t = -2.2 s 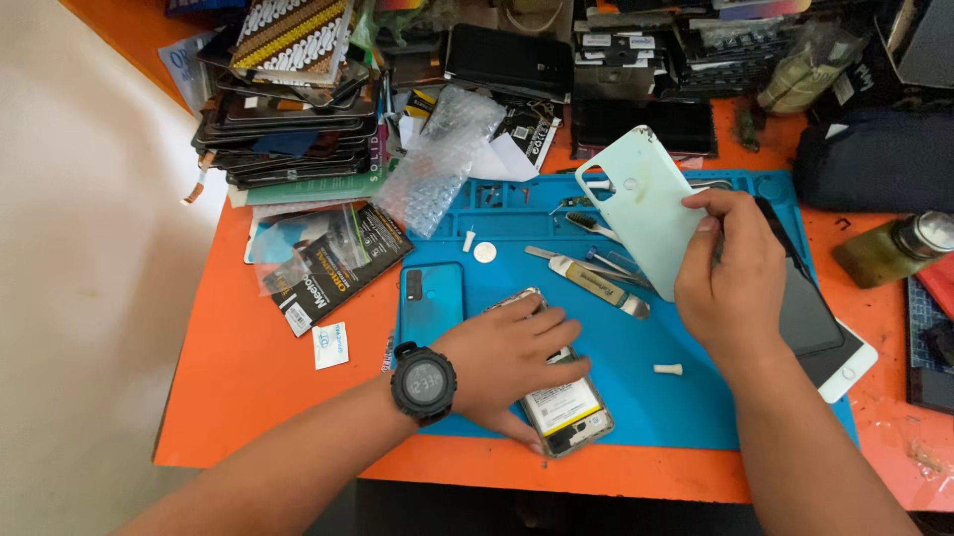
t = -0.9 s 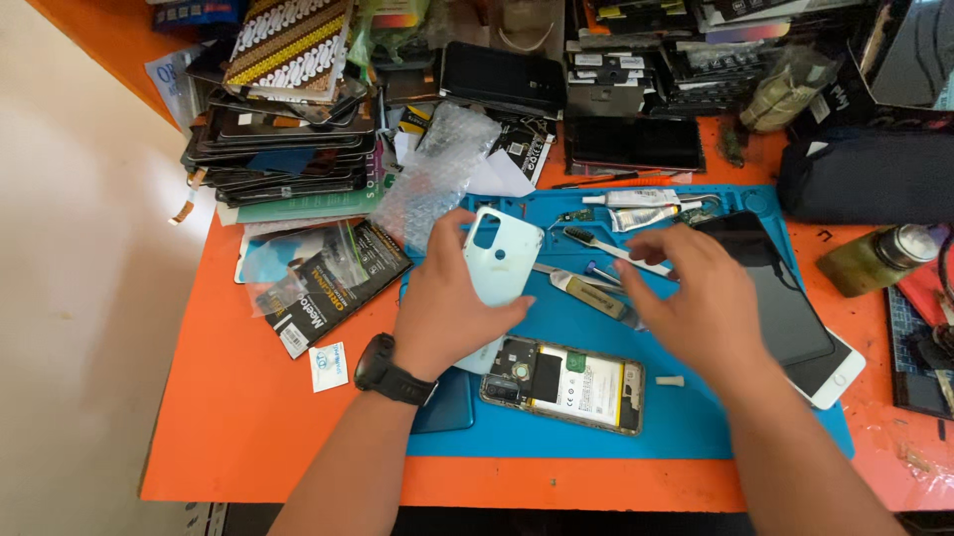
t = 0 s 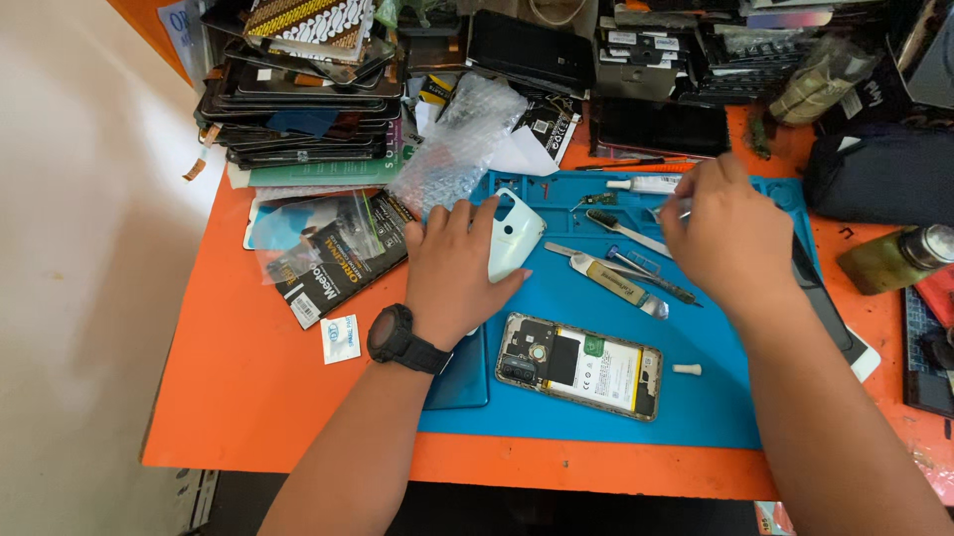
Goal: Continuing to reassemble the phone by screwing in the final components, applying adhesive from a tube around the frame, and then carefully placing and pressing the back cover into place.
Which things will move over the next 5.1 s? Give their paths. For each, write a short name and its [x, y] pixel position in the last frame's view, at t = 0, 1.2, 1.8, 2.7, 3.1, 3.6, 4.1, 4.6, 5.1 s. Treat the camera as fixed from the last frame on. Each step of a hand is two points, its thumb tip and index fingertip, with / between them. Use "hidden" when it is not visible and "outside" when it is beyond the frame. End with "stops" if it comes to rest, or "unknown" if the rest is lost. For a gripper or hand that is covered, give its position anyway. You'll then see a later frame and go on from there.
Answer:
silver and yellow adhesive tube with black nozzle: [668, 213] [605, 274] [624, 284] [577, 307] [579, 311] [581, 312] [589, 312] [595, 313] [600, 314]
left hand: [526, 271]/[495, 200] [566, 281]/[578, 261] [576, 300]/[586, 273] [509, 221]/[493, 264] [514, 225]/[495, 267] [515, 225]/[496, 267] [515, 230]/[485, 266] stops
right hand: [675, 201]/[688, 197] [638, 281]/[614, 276] [626, 291]/[618, 299] [581, 305]/[573, 302] [580, 307]/[572, 307] [582, 310]/[574, 307] [590, 318]/[581, 312] [600, 318]/[587, 307] [605, 317]/[589, 314]

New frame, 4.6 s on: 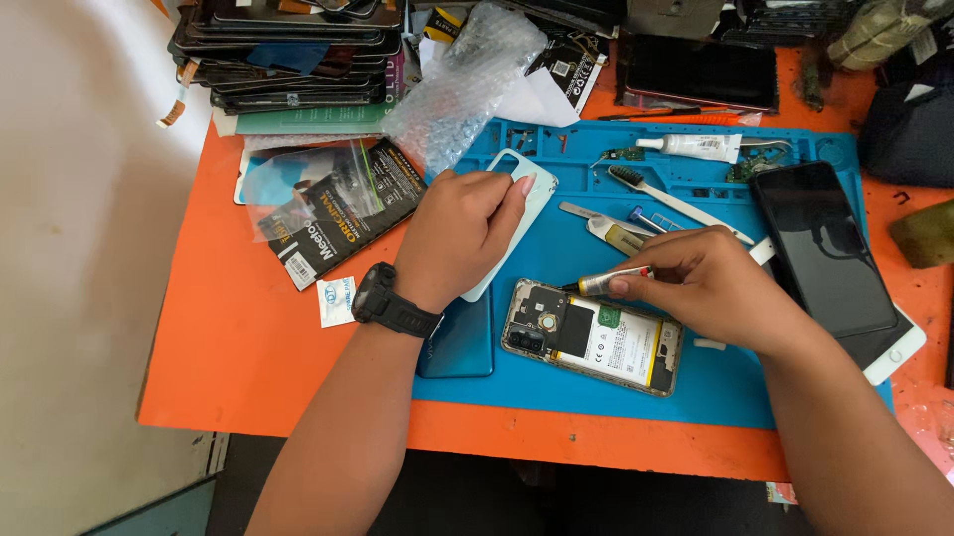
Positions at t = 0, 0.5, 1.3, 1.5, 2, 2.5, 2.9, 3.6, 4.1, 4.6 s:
silver and yellow adhesive tube with black nozzle: [613, 281] [618, 283] [636, 288] [642, 289] [652, 292] [665, 297] [678, 301] [698, 308] [715, 313] [726, 317]
right hand: [617, 287]/[603, 274] [624, 286]/[605, 281] [639, 288]/[630, 286] [642, 285]/[635, 285] [657, 290]/[645, 285] [671, 294]/[657, 286] [687, 300]/[672, 293] [705, 314]/[685, 296] [719, 320]/[700, 301] [732, 324]/[710, 308]

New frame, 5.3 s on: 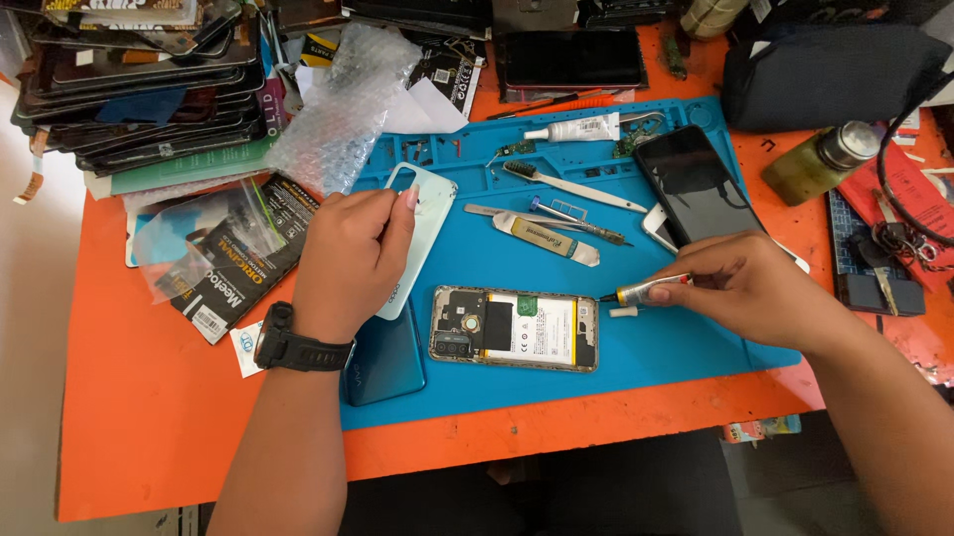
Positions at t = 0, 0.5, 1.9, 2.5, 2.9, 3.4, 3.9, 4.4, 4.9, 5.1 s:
silver and yellow adhesive tube with black nozzle: [650, 290] [654, 303] [654, 334] [655, 350] [657, 359] [531, 416] [518, 398] [491, 401] [485, 389] [488, 388]
left hand: [414, 198]/[382, 249] [415, 198]/[383, 248] [415, 197]/[383, 250] [415, 199]/[383, 249] [416, 198]/[381, 249] [421, 201]/[387, 243] [446, 226]/[415, 248] [447, 240]/[432, 245] stops
right hand: [654, 295]/[636, 285] [658, 311]/[637, 298] [658, 343]/[634, 327] [660, 356]/[637, 343] [662, 365]/[637, 349] [527, 429]/[535, 410] [516, 415]/[526, 389] [491, 417]/[498, 392] [485, 407]/[491, 388] [489, 405]/[493, 386]

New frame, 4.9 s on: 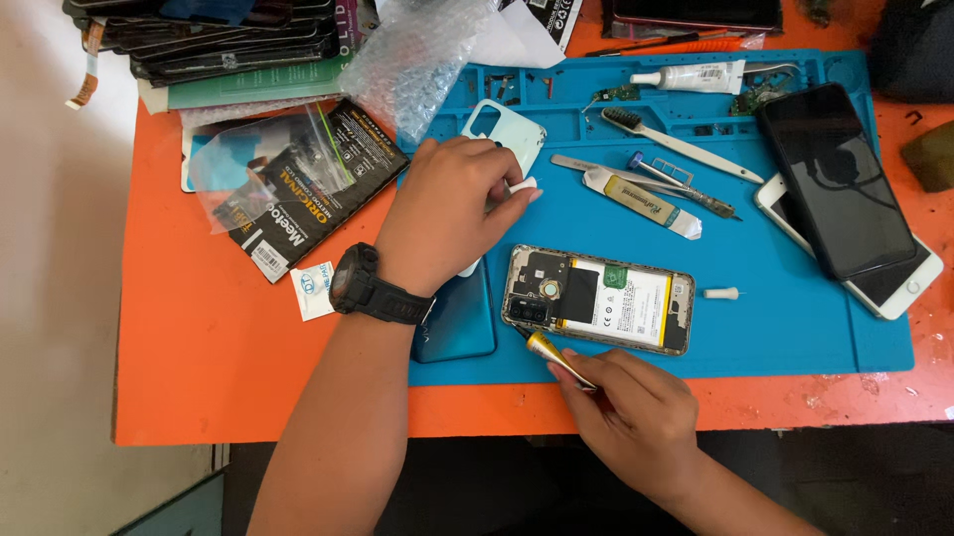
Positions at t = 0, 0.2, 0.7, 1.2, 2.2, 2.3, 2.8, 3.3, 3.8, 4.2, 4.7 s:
silver and yellow adhesive tube with black nozzle: [558, 359] [560, 358] [571, 361] [583, 366] [666, 390] [658, 386] [653, 378] [661, 382] [675, 387] [689, 392] [706, 396]
right hand: [555, 378]/[566, 359] [559, 376]/[567, 357] [570, 379]/[578, 360] [580, 385]/[590, 364] [663, 399]/[679, 390] [651, 393]/[666, 381] [651, 390]/[664, 375] [660, 391]/[669, 382] [674, 395]/[686, 392] [685, 395]/[699, 394] [701, 399]/[712, 397]

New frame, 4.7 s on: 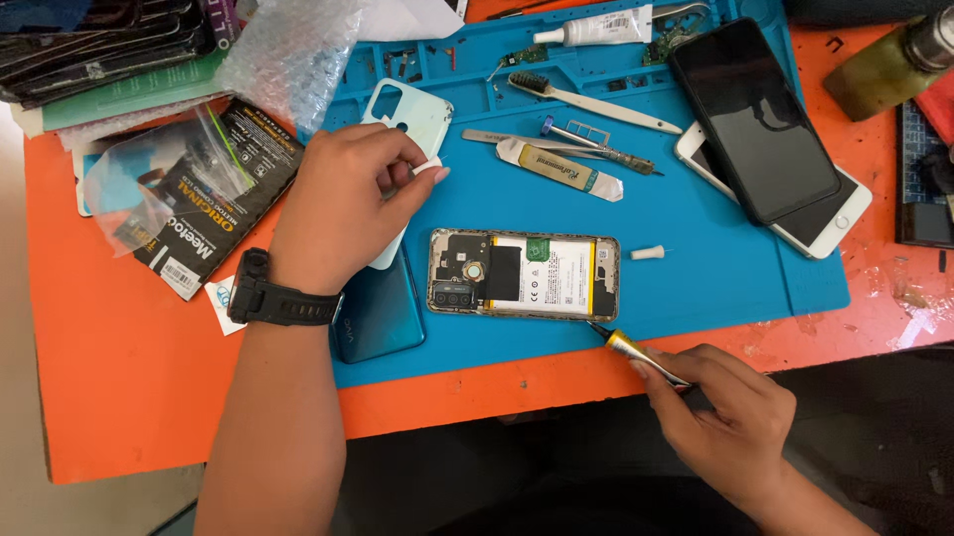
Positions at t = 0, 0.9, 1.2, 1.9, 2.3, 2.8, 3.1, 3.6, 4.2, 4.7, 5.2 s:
silver and yellow adhesive tube with black nozzle: [644, 359] [672, 355] [675, 328] [471, 285] [473, 280] [485, 259] [487, 248] [491, 229] [491, 228] [486, 250] [625, 67]
small white adhesive tube cap: [426, 167] [428, 165] [427, 162] [421, 152] [425, 151] [423, 152] [421, 152] [419, 152] [417, 152] [416, 150] [425, 150]
left hand: [442, 173]/[419, 183] [443, 172]/[420, 181] [445, 165]/[416, 180] [433, 155]/[404, 166] [437, 154]/[411, 163] [435, 154]/[404, 166] [433, 154]/[404, 165] [430, 153]/[405, 161] [429, 153]/[402, 163] [430, 152]/[398, 163] [435, 155]/[428, 170]
right hand: [639, 362]/[650, 359] [666, 354]/[676, 356] [672, 334]/[690, 326] [475, 302]/[467, 289] [478, 301]/[465, 282] [498, 276]/[479, 255] [496, 266]/[489, 248] [493, 244]/[496, 228] [494, 242]/[496, 225] [490, 267]/[489, 253] [621, 70]/[645, 71]

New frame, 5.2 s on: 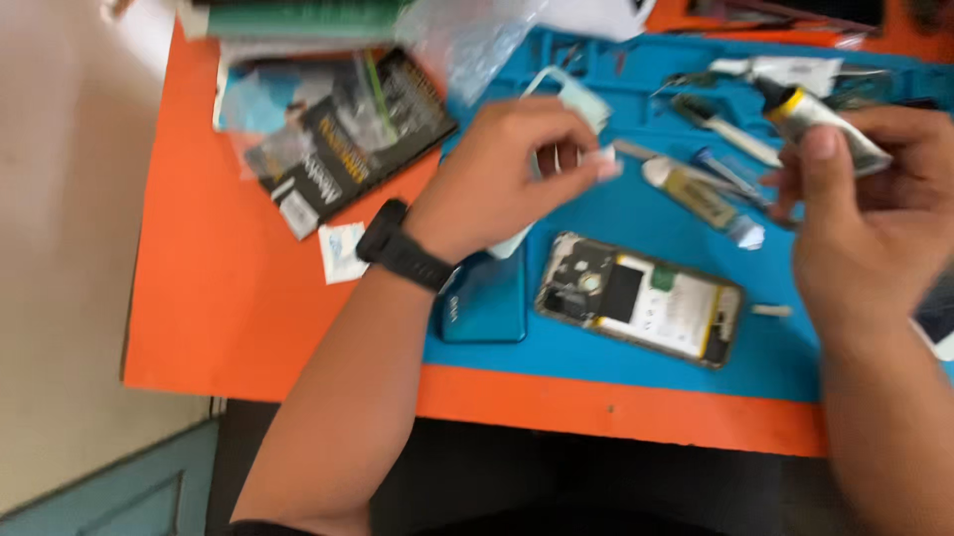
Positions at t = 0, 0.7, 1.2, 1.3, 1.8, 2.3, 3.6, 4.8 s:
silver and yellow adhesive tube with black nozzle: [823, 127] [685, 146] [661, 174] [655, 160] [633, 216] [636, 232] stops
small white adhesive tube cap: [599, 156] [680, 158] [717, 173] [743, 162] [768, 184] [746, 216] [737, 220] [738, 225]
left hand: [613, 164]/[592, 177] [692, 180]/[683, 171] [701, 190]/[734, 177] [669, 170]/[731, 158] [687, 215]/[683, 226] [695, 231]/[679, 240] [692, 232]/[677, 238] [684, 239]/[681, 237]
right hand: [820, 128]/[840, 136] [676, 197]/[734, 157] [729, 201]/[722, 187] [758, 183]/[760, 154] [753, 197]/[774, 178] [724, 222]/[747, 210] [719, 230]/[740, 218] [725, 233]/[741, 222]

